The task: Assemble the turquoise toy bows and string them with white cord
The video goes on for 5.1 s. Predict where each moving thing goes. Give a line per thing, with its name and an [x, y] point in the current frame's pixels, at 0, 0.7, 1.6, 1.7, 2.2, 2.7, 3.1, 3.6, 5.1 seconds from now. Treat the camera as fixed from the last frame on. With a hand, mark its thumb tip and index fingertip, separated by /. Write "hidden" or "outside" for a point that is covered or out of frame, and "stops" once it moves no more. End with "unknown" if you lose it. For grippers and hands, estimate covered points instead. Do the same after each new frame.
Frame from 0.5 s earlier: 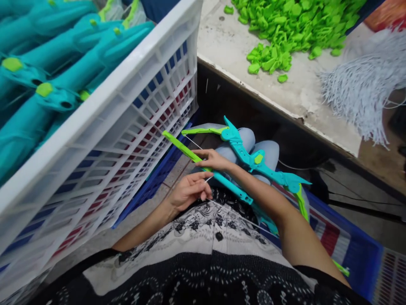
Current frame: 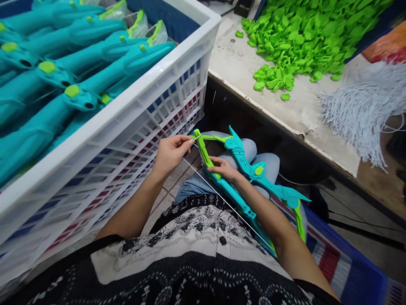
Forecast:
turquoise toy bow with green tips: [257, 173] [257, 173] [257, 173] [257, 173] [257, 173] [257, 173] [257, 173] [257, 173] [267, 164]
turquoise toy bow with green tips: [244, 208] [246, 211] [240, 210] [238, 205] [230, 195] [226, 194] [238, 201] [247, 205] [241, 202]
white cord: [225, 202] [226, 199] [223, 198] [226, 189] [197, 156] [224, 190] [236, 194] [245, 194] [224, 218]
left hand: [194, 142]/[194, 143] [196, 139]/[196, 141] [199, 139]/[195, 136] [198, 139]/[198, 136] [212, 116]/[213, 120] [201, 114]/[199, 119] [203, 115]/[199, 119] [209, 124]/[206, 123] [234, 151]/[235, 143]
right hand: [207, 170]/[202, 158] [207, 169]/[202, 157] [198, 134]/[200, 138] [208, 124]/[210, 128] [205, 133]/[203, 133] [201, 121]/[200, 121] [204, 118]/[195, 110] [207, 119]/[203, 123] [289, 179]/[287, 171]

